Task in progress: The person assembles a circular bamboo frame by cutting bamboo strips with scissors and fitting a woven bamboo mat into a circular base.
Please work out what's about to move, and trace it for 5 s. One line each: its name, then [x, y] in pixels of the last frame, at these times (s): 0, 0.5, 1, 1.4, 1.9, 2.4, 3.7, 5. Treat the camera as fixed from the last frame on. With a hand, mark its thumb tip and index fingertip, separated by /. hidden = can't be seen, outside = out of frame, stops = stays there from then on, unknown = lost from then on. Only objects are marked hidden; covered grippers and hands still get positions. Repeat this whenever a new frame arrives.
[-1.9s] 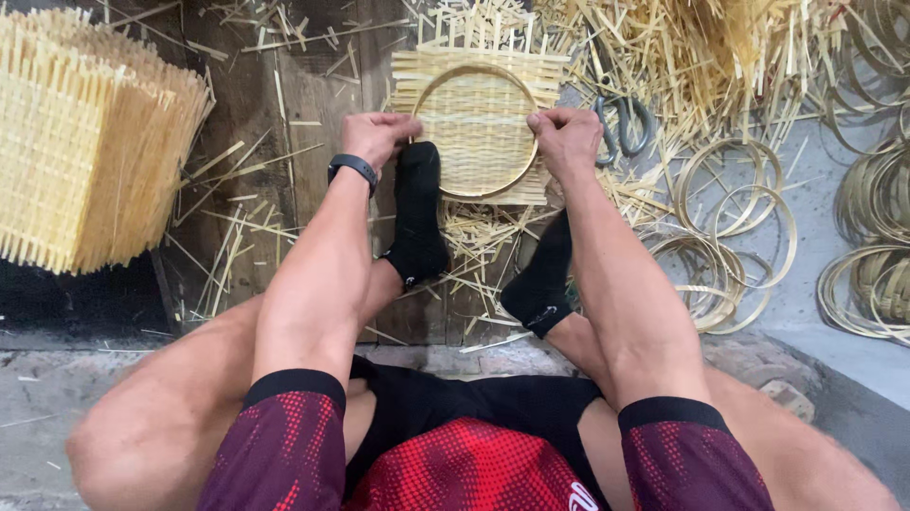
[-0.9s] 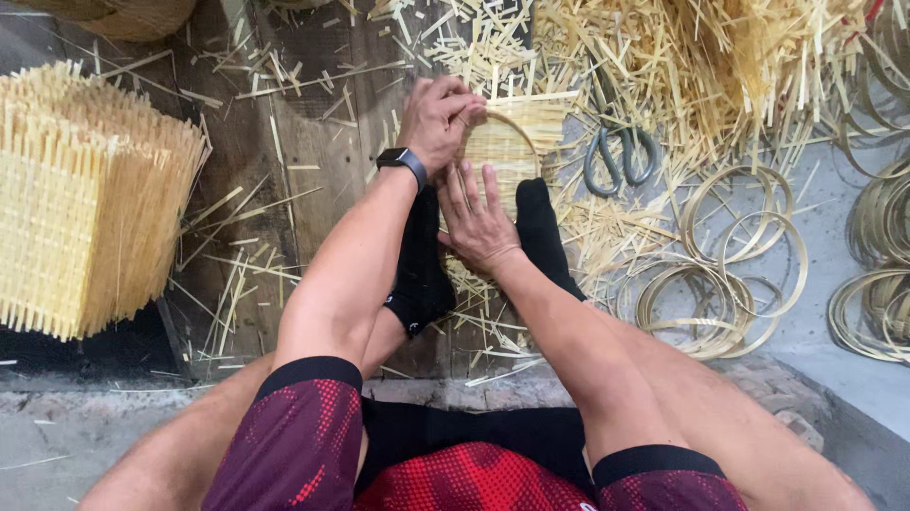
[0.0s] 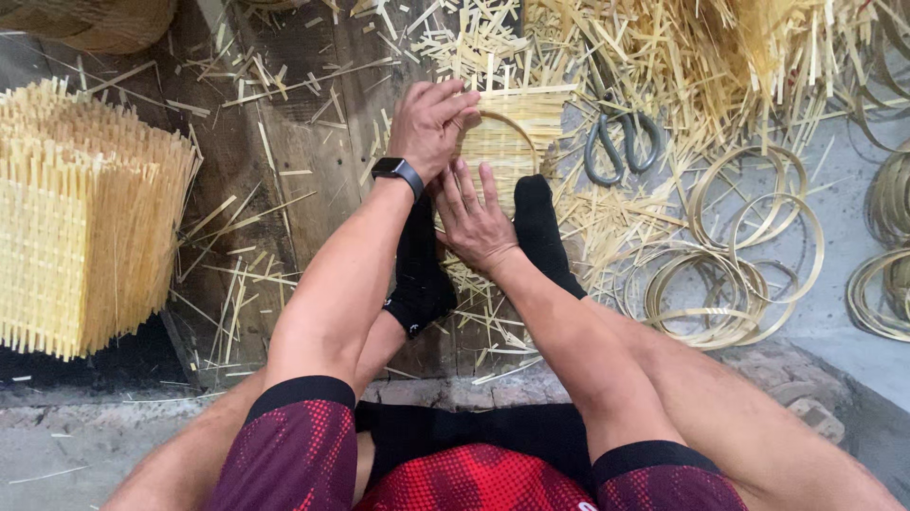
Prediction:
woven bamboo mat: [495, 156] [496, 149] [470, 176] [458, 175] [452, 162] [441, 152] [461, 160] [475, 158]
thin bamboo ring: [482, 170] [480, 163] [469, 173] [457, 174] [446, 161] [436, 156] [465, 160] [477, 162]
round dark wooden mold: hidden hidden hidden hidden [446, 161] [436, 154] [465, 159] [477, 162]
large gray-handled scissors: [613, 111] [613, 111] [613, 111] [613, 111] [613, 111] [584, 160] [540, 163] [543, 136]
left hand: [472, 113]/[475, 97] [470, 106]/[471, 93] [469, 92]/[462, 109] [479, 137]/[470, 105] [430, 238]/[439, 227] [476, 179]/[445, 116] [495, 188]/[482, 128] [492, 196]/[475, 123]
right hand: [436, 231]/[436, 177] [439, 213]/[438, 170] [482, 100]/[488, 112] [608, 62]/[614, 83] [629, 190]/[632, 180] [579, 201]/[588, 188] [558, 191]/[580, 172] [562, 162]/[587, 140]

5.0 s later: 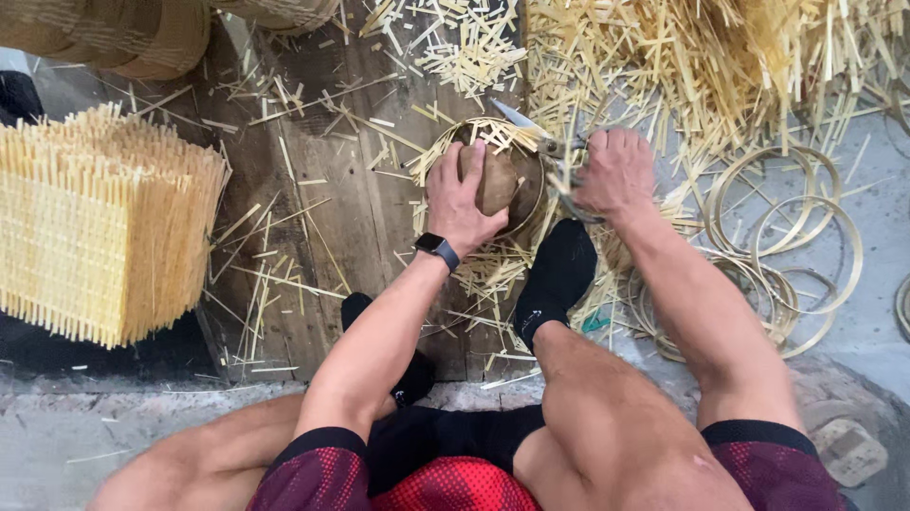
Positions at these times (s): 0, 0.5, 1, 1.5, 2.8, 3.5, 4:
large gray-handled scissors: [555, 148] [556, 151] [559, 151] [546, 153] [537, 150] [608, 143] [631, 121]
left hand: [502, 209]/[480, 140] [470, 225]/[496, 152] [482, 222]/[493, 144] [461, 230]/[506, 167] [495, 223]/[502, 157] [467, 234]/[506, 183] [484, 127]/[475, 124]
right hand: [577, 172]/[603, 149] [593, 169]/[608, 163] [590, 169]/[610, 167] [579, 168]/[596, 155] [558, 170]/[593, 140] [607, 165]/[633, 158] [524, 182]/[529, 178]

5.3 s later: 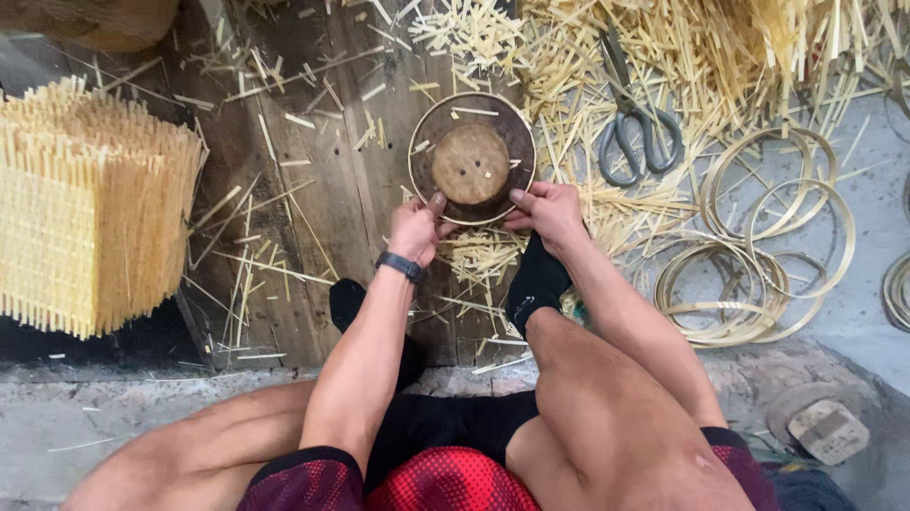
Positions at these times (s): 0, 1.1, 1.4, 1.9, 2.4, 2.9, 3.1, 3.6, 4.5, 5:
woven bamboo mat: hidden [433, 143] [411, 114] hidden hidden hidden hidden hidden hidden hidden
thin bamboo ring: [472, 159] [429, 143] [411, 114] hidden hidden hidden hidden hidden hidden hidden
round dark wooden mold: [472, 159] [579, 180] [550, 189] [446, 162] [447, 159] [447, 159] [447, 159] hidden hidden hidden
woven bamboo mat: hidden hidden hidden hidden hidden outside outside [398, 173] [448, 169] [458, 175]
left hand: [441, 194]/[446, 195] [431, 141]/[401, 113] [461, 171]/[459, 145] outside unknown
right hand: [513, 194]/[507, 199] [623, 193]/[587, 172] [578, 205]/[568, 191] [528, 181]/[501, 193] [527, 189]/[509, 202] [531, 183]/[512, 191] [535, 182]/[518, 191] [561, 161]/[527, 163] [511, 177]/[529, 158] [717, 212]/[751, 209]

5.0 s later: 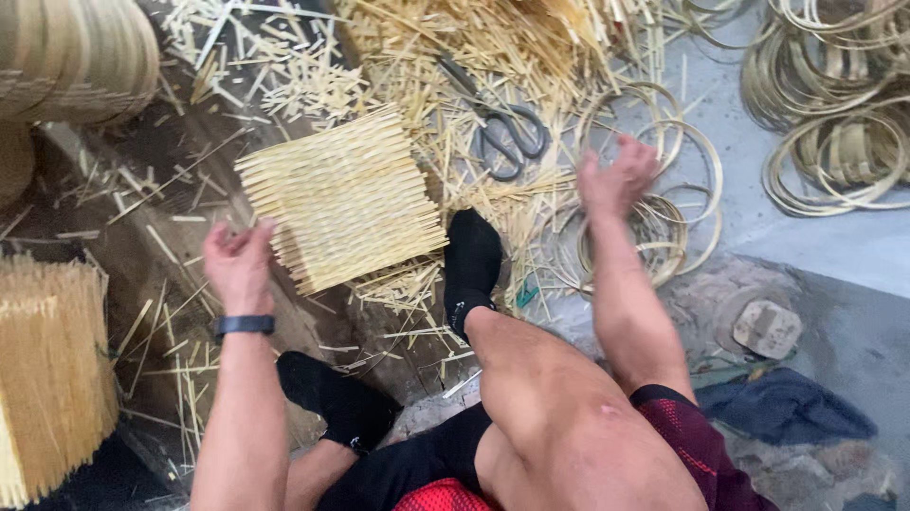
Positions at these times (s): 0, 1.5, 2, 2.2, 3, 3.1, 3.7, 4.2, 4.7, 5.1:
thin bamboo ring: [673, 173] [458, 217] [377, 163] [369, 165] [361, 148] [351, 151] [376, 177] stops
left hand: [272, 228]/[233, 221] [218, 224]/[317, 269] [186, 203]/[225, 222] [189, 200]/[218, 229] [205, 212]/[236, 228] [201, 211]/[233, 220] [306, 212]/[296, 204] [301, 200]/[295, 199] [310, 197]/[304, 198] [309, 201]/[301, 200]
right hand: [588, 157]/[612, 145] [301, 267]/[300, 259] [370, 116]/[393, 166] [368, 119]/[405, 165] [400, 94]/[418, 143] [390, 109]/[397, 148] [407, 162]/[412, 150] [409, 154]/[412, 146] [413, 152]/[415, 145] [415, 149]/[419, 139]

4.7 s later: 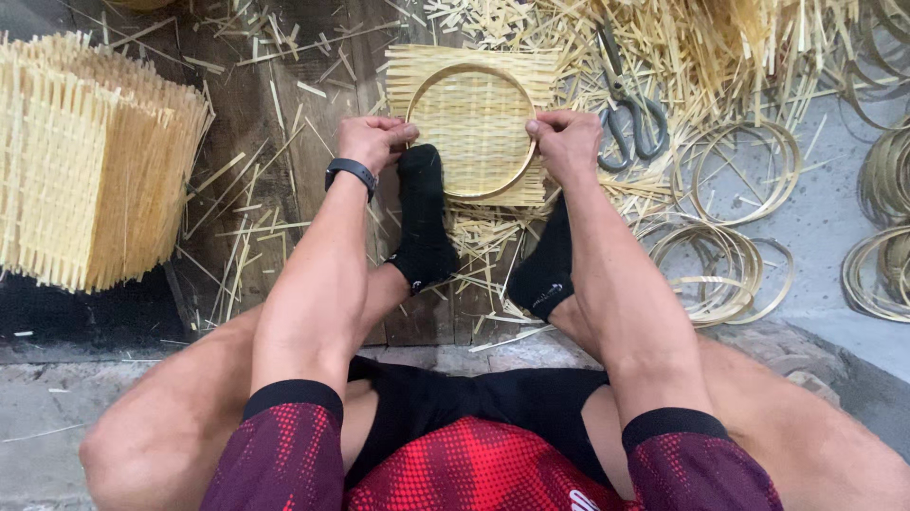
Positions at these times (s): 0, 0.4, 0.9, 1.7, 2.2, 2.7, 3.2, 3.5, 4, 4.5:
round dark wooden mold: hidden hidden hidden hidden hidden [463, 120] [437, 144] [448, 151] [460, 163] [452, 165]
large gray-handled scissors: [620, 97] [620, 97] [620, 97] [620, 97] [620, 97] [620, 97] [593, 123] [588, 146] [622, 129] [571, 167]
woven bamboo mat: [471, 125] [471, 125] [494, 115] [476, 124] [476, 130] [467, 131] [443, 140] [451, 143] [461, 156] [455, 159]
thin bamboo ring: [471, 131] [469, 131] [482, 129] [471, 126] [471, 136] [464, 127] [437, 144] [448, 151] [460, 163] [452, 165]
left hand: [412, 127]/[405, 126] [412, 129]/[403, 126] [478, 67]/[480, 64] [474, 63]/[477, 62] [475, 65]/[469, 73] [446, 158]/[454, 148] [485, 161]/[430, 104] [474, 140]/[457, 102] [491, 181]/[484, 119] [483, 205]/[490, 133]
right hand: [532, 121]/[535, 115] [533, 120]/[540, 111] [437, 199]/[444, 137] [472, 114]/[473, 85] [502, 64]/[508, 90] [730, 151]/[737, 157] [592, 178]/[616, 152] [583, 197]/[593, 181] [579, 183]/[581, 170] [545, 201]/[562, 209]

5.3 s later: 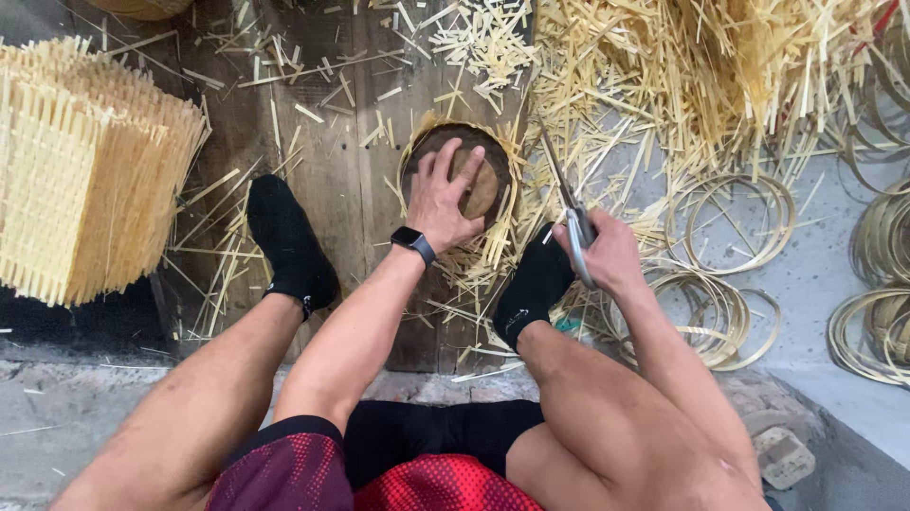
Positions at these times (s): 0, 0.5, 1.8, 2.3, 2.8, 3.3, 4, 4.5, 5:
round dark wooden mold: [456, 179] [463, 175] [468, 174] [465, 177] [470, 179] stops
large gray-handled scissors: [572, 209] [547, 177] [543, 155] [560, 153] [542, 154] [542, 164] [548, 163] [554, 164] [554, 156]
thin bamboo ring: [456, 179] [463, 175] [468, 174] [465, 177] [470, 179] stops
left hand: [482, 222]/[480, 147] [495, 208]/[455, 138] [483, 219]/[492, 150] [474, 231]/[494, 168] [477, 233]/[505, 163] [500, 212]/[474, 142] [483, 228]/[504, 155] [489, 216]/[499, 150] [478, 227]/[507, 164]
right hand: [557, 231]/[579, 239] [572, 199]/[591, 188] [572, 174]/[586, 157] [574, 177]/[598, 176] [575, 174]/[586, 161] [554, 188]/[584, 170] [572, 182]/[594, 168] [579, 179]/[600, 174] [584, 172]/[601, 164]

